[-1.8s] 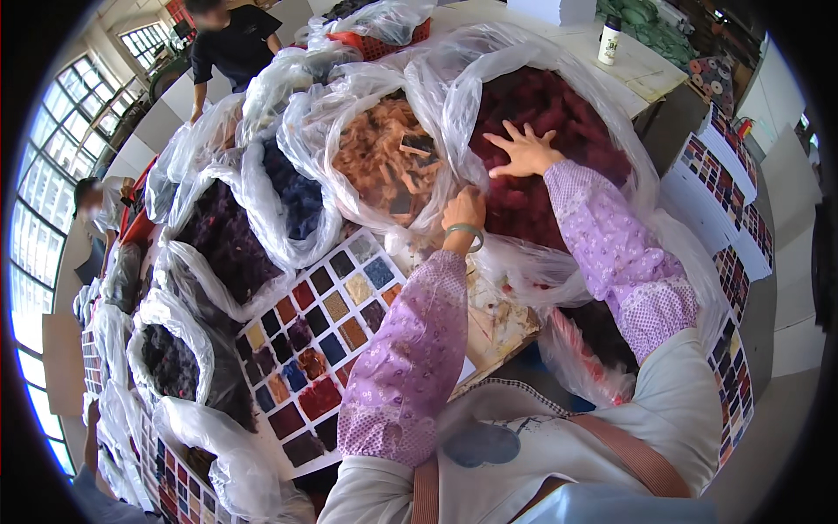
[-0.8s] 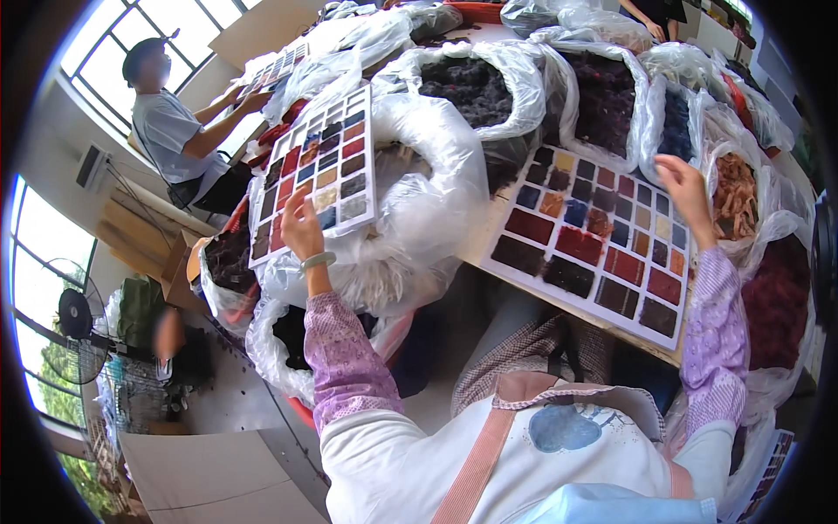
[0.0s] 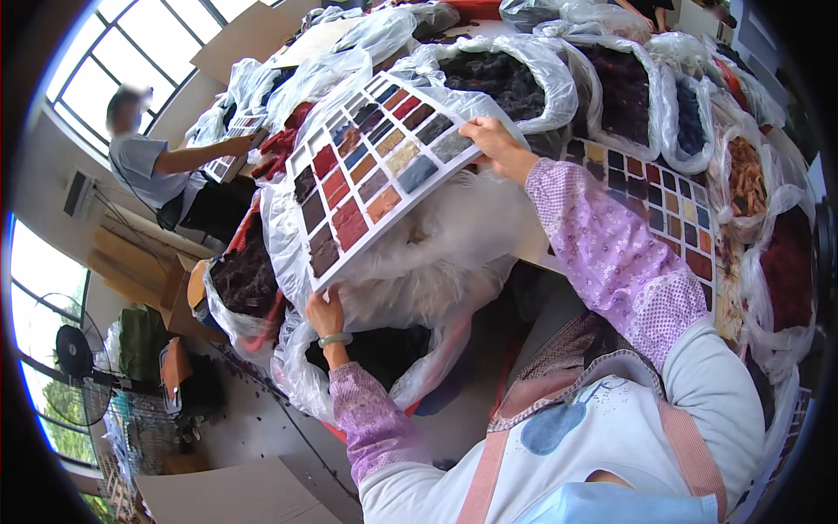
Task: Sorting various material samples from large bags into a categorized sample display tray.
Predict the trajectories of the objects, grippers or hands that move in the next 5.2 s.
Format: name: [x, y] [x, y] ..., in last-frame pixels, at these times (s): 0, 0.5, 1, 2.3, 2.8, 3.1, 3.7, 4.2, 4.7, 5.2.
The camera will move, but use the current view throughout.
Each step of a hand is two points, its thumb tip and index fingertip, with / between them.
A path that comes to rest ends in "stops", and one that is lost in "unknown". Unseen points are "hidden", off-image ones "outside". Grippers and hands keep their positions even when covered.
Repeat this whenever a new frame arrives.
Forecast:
white sample tray with rust-red swatch: [377, 168] [614, 210] [641, 236] [634, 211] stops
small tan swatch: hidden hidden hidden hidden [500, 123] [616, 139] [592, 148] stops
small black swatch: hidden hidden hidden hidden hidden [398, 354] [344, 331] [575, 142] stops
left hand: [328, 290]/[323, 279] [525, 297]/[528, 286] [541, 270]/[526, 253] [408, 354]/[387, 338] [413, 350]/[385, 342] [406, 360]/[392, 346] [351, 331]/[328, 318] [561, 149]/[571, 143] [559, 146]/[571, 146] [564, 154]/[568, 151]
right hand: [459, 128]/[458, 132] [724, 179]/[714, 176] [704, 192]/[702, 193] [436, 196]/[430, 185] [502, 125]/[502, 114] [612, 131]/[614, 130] [586, 142]/[585, 140] [585, 165]/[582, 151] [575, 161]/[574, 144] [572, 155]/[577, 141]

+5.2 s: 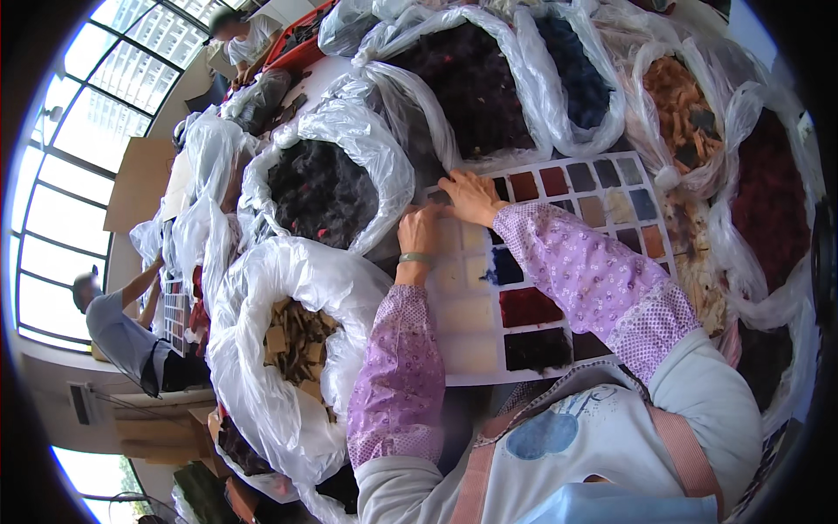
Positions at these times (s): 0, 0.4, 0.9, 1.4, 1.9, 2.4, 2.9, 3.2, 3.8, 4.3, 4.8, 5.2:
small dark gray swatch: hidden hidden hidden hidden [284, 194] [285, 198] [335, 194] [425, 224] [448, 232] stops
small dark purple swatch: hidden hidden hidden hidden hidden [494, 78] hidden hidden hidden [465, 237] [474, 230] [473, 228]
left hand: [437, 215]/[440, 207] [332, 213]/[336, 200] [294, 197]/[294, 189] [282, 184]/[271, 167] [287, 191]/[283, 187] [282, 199]/[277, 197] [339, 197]/[334, 183] [417, 210]/[419, 197] [440, 218]/[444, 211] [446, 241]/[447, 219] [444, 251]/[447, 222] [439, 242]/[441, 217]
right hand: [447, 209]/[447, 186] [480, 107]/[480, 107] [486, 118]/[470, 97] [472, 94]/[469, 86] [473, 112]/[467, 92] [505, 89]/[512, 85] [510, 86]/[516, 89] [494, 88]/[495, 87] [503, 119]/[506, 110] [476, 237]/[469, 228] [479, 238]/[470, 221] [477, 229]/[466, 219]

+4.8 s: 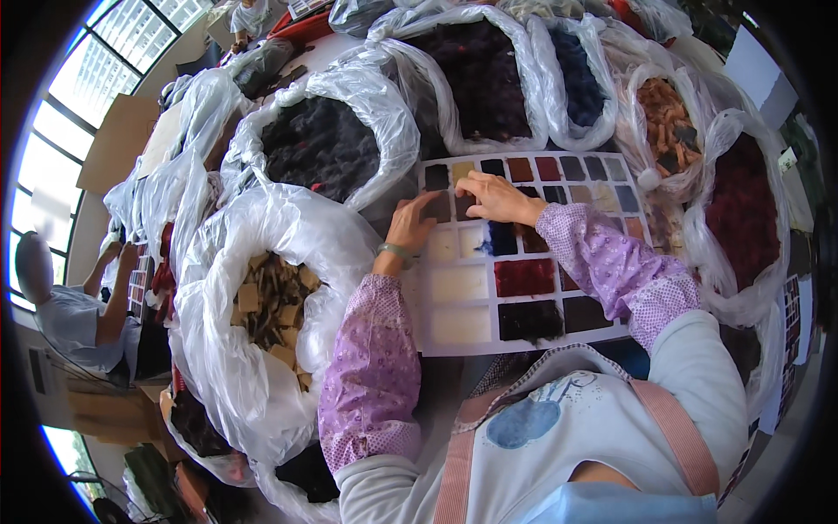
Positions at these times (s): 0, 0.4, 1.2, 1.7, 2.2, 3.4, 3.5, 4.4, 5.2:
small orange furry swatch: hidden hidden hidden [695, 126] [696, 122] [556, 173] [545, 176] [464, 247] [470, 241]
small navy blue swatch: hidden hidden hidden hidden hidden [441, 132] [438, 132] [435, 240] hidden
left hand: [433, 223]/[439, 194] [427, 214]/[434, 188] [492, 149]/[499, 140] [573, 101]/[577, 103] [573, 82]/[576, 82] [445, 119]/[435, 111] [434, 124]/[424, 116] [428, 234]/[428, 225] [443, 223]/[452, 209]
right hand: [470, 213]/[462, 196] [467, 205]/[458, 194] [681, 127]/[698, 124] [690, 122]/[694, 120] [693, 126]/[698, 122] [568, 175]/[564, 160] [550, 181]/[547, 168] [469, 251]/[467, 247] [695, 253]/[701, 241]

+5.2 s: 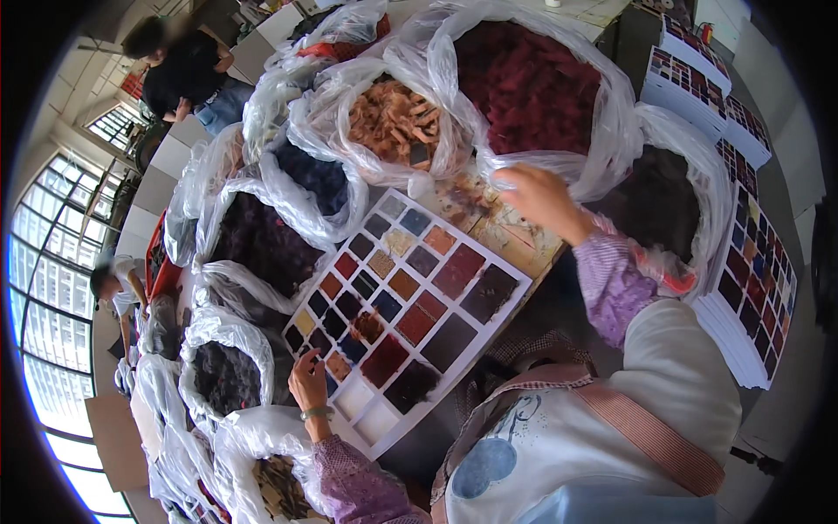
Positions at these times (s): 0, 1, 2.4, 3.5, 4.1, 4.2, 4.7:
white sample tray with striped swatch: hidden hidden [275, 502] [275, 502] [275, 502] [275, 502] [262, 491]
large dark brown swatch: hidden [634, 196] [490, 253] [387, 398] stops
left hand: [319, 364]/[316, 351] [477, 76]/[470, 76] [342, 399]/[335, 398] [382, 420]/[358, 403] outside outside outside
right hand: [504, 192]/[498, 177] [637, 191]/[640, 180] [494, 260]/[473, 240] [389, 413]/[377, 406] [311, 453]/[316, 444] [292, 454]/[300, 451] [282, 487]/[281, 466]

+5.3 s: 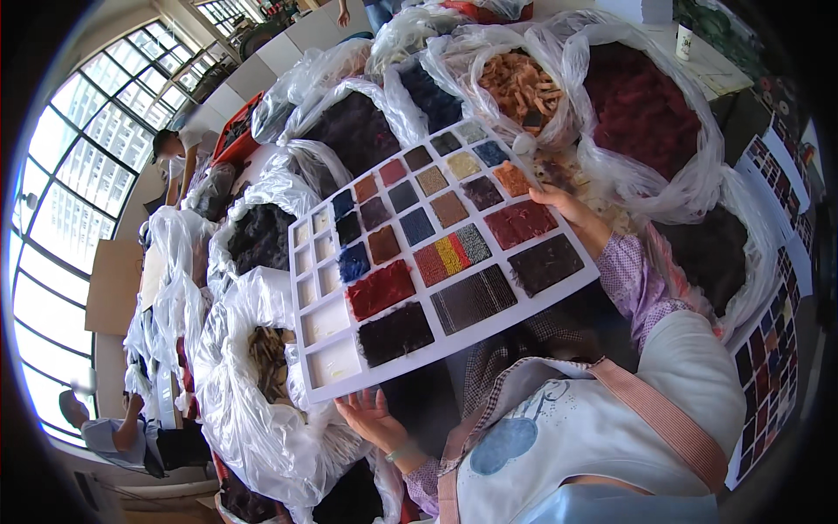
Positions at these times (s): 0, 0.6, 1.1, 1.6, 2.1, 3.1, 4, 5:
white sample tray with striped swatch: [426, 249] [453, 246] [458, 247] [450, 242] stops
left hand: [335, 412]/[331, 395] [389, 371]/[360, 356] [384, 367]/[362, 356] [561, 120]/[567, 113] [585, 109]/[573, 87] [585, 80]/[586, 75] [370, 288]/[373, 280] [388, 318]/[377, 296]
right hand: [529, 191]/[511, 191] [535, 196]/[531, 184] [563, 206]/[568, 183] [682, 275]/[689, 262] [709, 265]/[709, 258] [754, 258]/[756, 255] [417, 300]/[415, 300] [412, 327]/[410, 321]

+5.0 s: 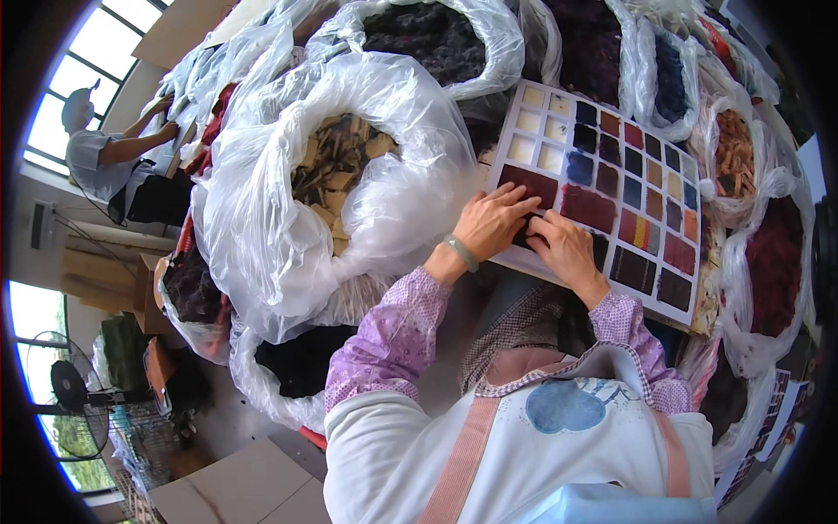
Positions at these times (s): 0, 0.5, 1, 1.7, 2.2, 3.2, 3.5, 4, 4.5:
small tan swatch: hidden hidden [355, 119] [561, 105] stops
small black swatch: hidden hidden hidden hidden [272, 313] [525, 91] [536, 91] [542, 78] [565, 79]
left hand: [520, 212]/[526, 183] [350, 172]/[352, 163] [324, 228]/[320, 208] [335, 376]/[335, 370] [262, 328]/[254, 322] [510, 111]/[507, 91] [517, 108]/[512, 82] [496, 90]/[494, 89] [527, 101]/[529, 89]
right hand: [533, 239]/[536, 233] [396, 136]/[393, 136] [368, 121]/[369, 115] [567, 114]/[568, 115] [561, 115]/[560, 109] [543, 92]/[535, 83] [545, 86]/[545, 80] [548, 77]/[545, 64] [568, 76]/[565, 64]

